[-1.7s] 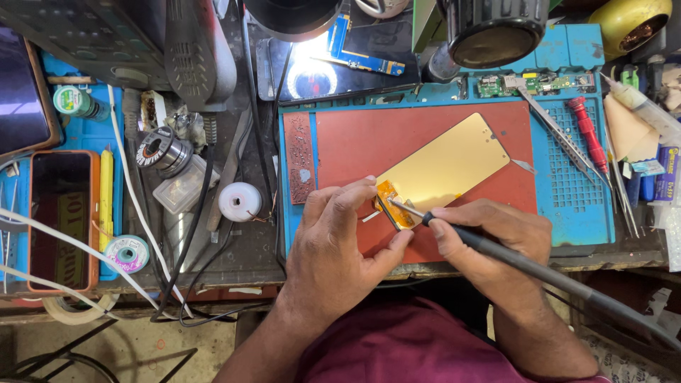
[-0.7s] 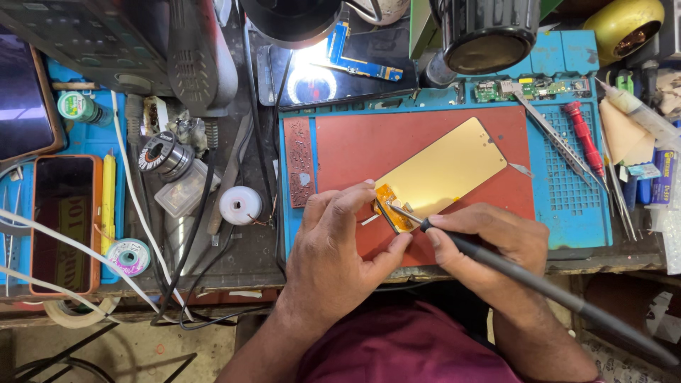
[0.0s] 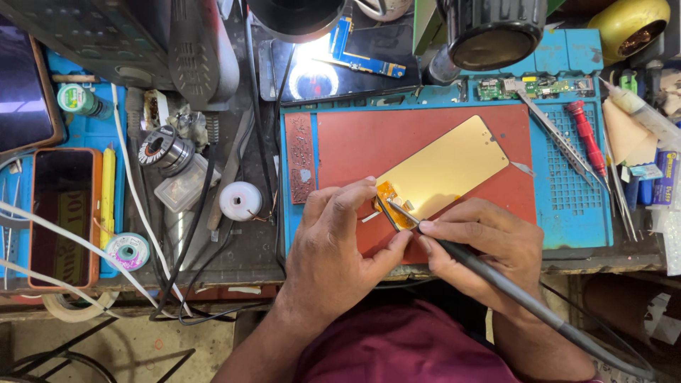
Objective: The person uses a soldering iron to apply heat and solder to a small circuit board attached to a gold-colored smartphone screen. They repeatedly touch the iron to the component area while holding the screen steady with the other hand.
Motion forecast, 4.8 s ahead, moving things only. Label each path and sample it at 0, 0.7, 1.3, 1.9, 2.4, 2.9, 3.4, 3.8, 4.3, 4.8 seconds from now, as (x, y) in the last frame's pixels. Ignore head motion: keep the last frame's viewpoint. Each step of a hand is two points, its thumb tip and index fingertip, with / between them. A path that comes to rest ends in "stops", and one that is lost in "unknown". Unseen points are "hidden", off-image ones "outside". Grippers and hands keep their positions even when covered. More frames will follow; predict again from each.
black soldering iron: (500, 282) (498, 275) (497, 271) (501, 270) (490, 272) (494, 268) (480, 272) (483, 273) (494, 272) (491, 274)
right hand: (429, 248)/(428, 222) (427, 241)/(427, 217) (427, 235)/(429, 213) (429, 233)/(431, 211) (425, 233)/(427, 211) stops

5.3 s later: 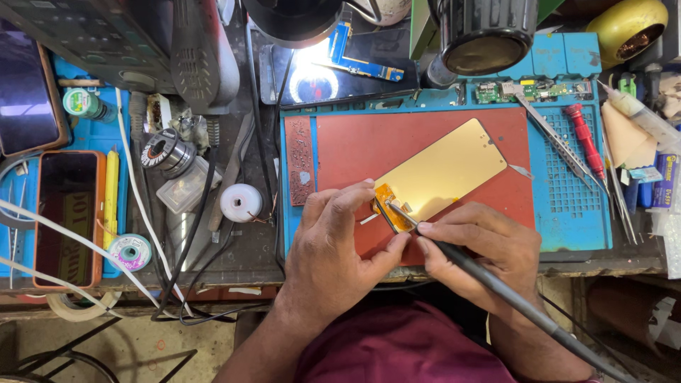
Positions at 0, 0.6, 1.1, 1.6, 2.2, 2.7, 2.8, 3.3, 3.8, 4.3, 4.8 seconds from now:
black soldering iron: (493, 283) (503, 278) (505, 272) (510, 270) (512, 268) (512, 268) (514, 269) (517, 271) (518, 271) (518, 270) (553, 254)
gold smartphone screen with orange flex circuit: (439, 173) (442, 169) (444, 165) (445, 162) (445, 159) (447, 157) stops
left hand: (401, 239)/(371, 187) (407, 232)/(374, 179) (408, 229)/(376, 174) (410, 227)/(377, 171) (409, 225)/(377, 169) (411, 222)/(379, 168) (413, 222)/(381, 167) (414, 224)/(383, 168) (415, 223)/(384, 167) (415, 223)/(386, 169) (409, 224)/(388, 173)
right hand: (426, 247)/(428, 224) (432, 244)/(432, 218) (434, 237)/(436, 213) (435, 233)/(438, 209) (436, 230)/(439, 208) (438, 235)/(439, 210) (439, 236)/(440, 211) (441, 237)/(443, 211) (444, 238)/(445, 212) (447, 241)/(448, 213) (479, 238)/(494, 213)

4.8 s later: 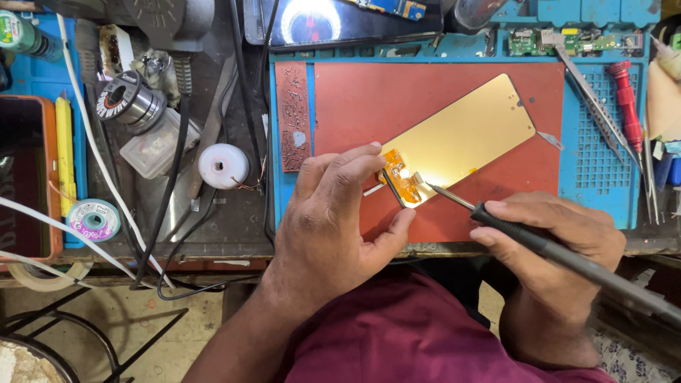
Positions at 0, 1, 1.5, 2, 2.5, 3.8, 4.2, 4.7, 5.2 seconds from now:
black soldering iron: (560, 254) (552, 273) (560, 276) (544, 282) (548, 279) (544, 276) stops
gold smartphone screen with orange flex circuit: (456, 139) (461, 134) (463, 132) (463, 130) (465, 128) stops
left hand: (402, 213)/(381, 157) (407, 212)/(384, 157) (411, 208)/(387, 155) (409, 206)/(397, 160) (412, 203)/(398, 156) (411, 197)/(400, 150) (410, 198)/(399, 151) stops
right hand: (479, 231)/(497, 203) (465, 223)/(478, 208) (472, 227)/(491, 208) (462, 237)/(474, 212) (465, 237)/(476, 211) (462, 230)/(474, 209) (463, 231)/(474, 207) (463, 235)/(475, 209) (464, 236)/(476, 211)

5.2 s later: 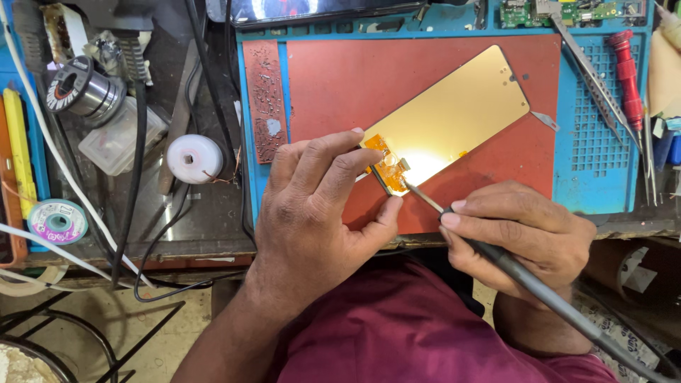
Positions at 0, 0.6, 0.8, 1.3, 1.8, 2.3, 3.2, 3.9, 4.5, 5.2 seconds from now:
black soldering iron: (524, 276) (536, 251) (530, 257) (473, 247) (427, 252) (433, 253) (452, 250) (444, 252) (449, 254) (434, 247)
gold smartphone screen with orange flex circuit: (446, 119) (444, 119) (444, 119) (440, 122) (440, 124) (441, 128) (440, 136) (436, 133) (429, 127) (430, 114)
left hand: (390, 200)/(374, 154) (359, 180)/(395, 152) (370, 181)/(383, 162) (350, 176)/(367, 163) (350, 180)/(353, 176) (346, 186)/(353, 177) (359, 188)/(366, 172) (358, 188)/(377, 149) (355, 184)/(367, 153) (349, 174)/(367, 133)
right hand: (447, 234)/(458, 209) (485, 197)/(488, 169) (471, 195)/(476, 160) (427, 201)/(435, 162) (371, 219)/(397, 193) (378, 228)/(403, 198) (399, 216)/(415, 215) (410, 200)/(424, 202) (409, 197)/(418, 206) (397, 201)/(411, 207)

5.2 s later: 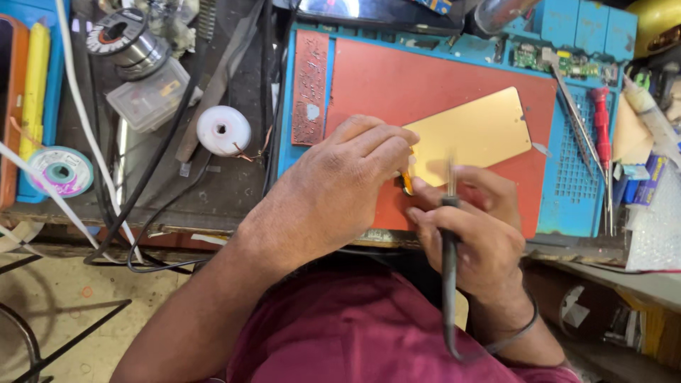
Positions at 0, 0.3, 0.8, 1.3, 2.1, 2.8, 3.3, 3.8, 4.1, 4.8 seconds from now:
black soldering iron: (450, 255) (453, 254) (449, 240) (453, 232) (446, 222) (448, 236) (484, 208) (561, 219) (572, 258) (520, 262)
gold smartphone screen with orange flex circuit: (465, 137) (464, 137) (460, 133) (460, 132) (458, 126) (461, 119) (452, 121) (459, 126) stops
left hand: (385, 179)/(409, 145) (383, 179)/(405, 147) (380, 176)/(407, 145) (385, 171)/(405, 148) (383, 172)/(409, 132) (379, 166)/(399, 146) (376, 163)/(393, 148) (399, 164)/(398, 146) (390, 154)/(390, 141) (385, 174)/(401, 158)
right hand: (416, 211)/(435, 217) (413, 208)/(437, 211) (411, 200)/(432, 198) (415, 198)/(442, 186) (425, 189)/(439, 175) (429, 192)/(437, 187) (448, 171)/(485, 151) (538, 156)/(586, 173) (540, 216)/(524, 191) (448, 218)/(460, 196)

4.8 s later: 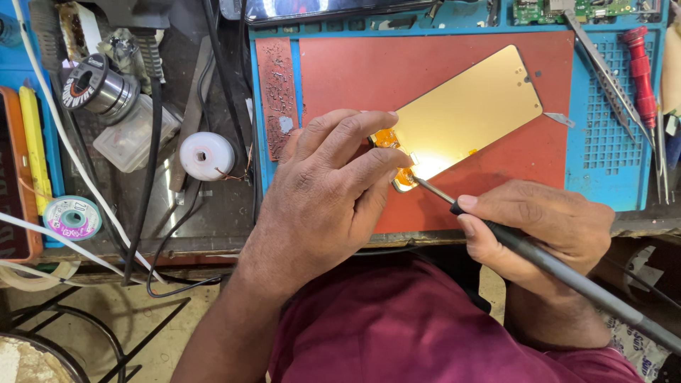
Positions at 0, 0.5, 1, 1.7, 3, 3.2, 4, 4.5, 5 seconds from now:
black soldering iron: (545, 261) (537, 259) (537, 258) (573, 275) outside outside (610, 255) (558, 261) (552, 264)
gold smartphone screen with orange flex circuit: (458, 117) (458, 120) (457, 123) (455, 126) (458, 127) (462, 126) (474, 120) stops
left hand: (383, 179)/(397, 160) (379, 179)/(397, 163) (375, 181)/(396, 163) (372, 184)/(392, 166) (379, 177)/(395, 162) (382, 176)/(399, 159) (384, 178)/(407, 162) (384, 184)/(414, 162) (383, 184)/(413, 162)
right hand: (460, 216)/(471, 191) (458, 221)/(467, 194) (459, 221)/(469, 193) (511, 234)/(525, 216) outside outside (535, 229)/(543, 201) (478, 223)/(476, 195) (477, 226)/(473, 197)

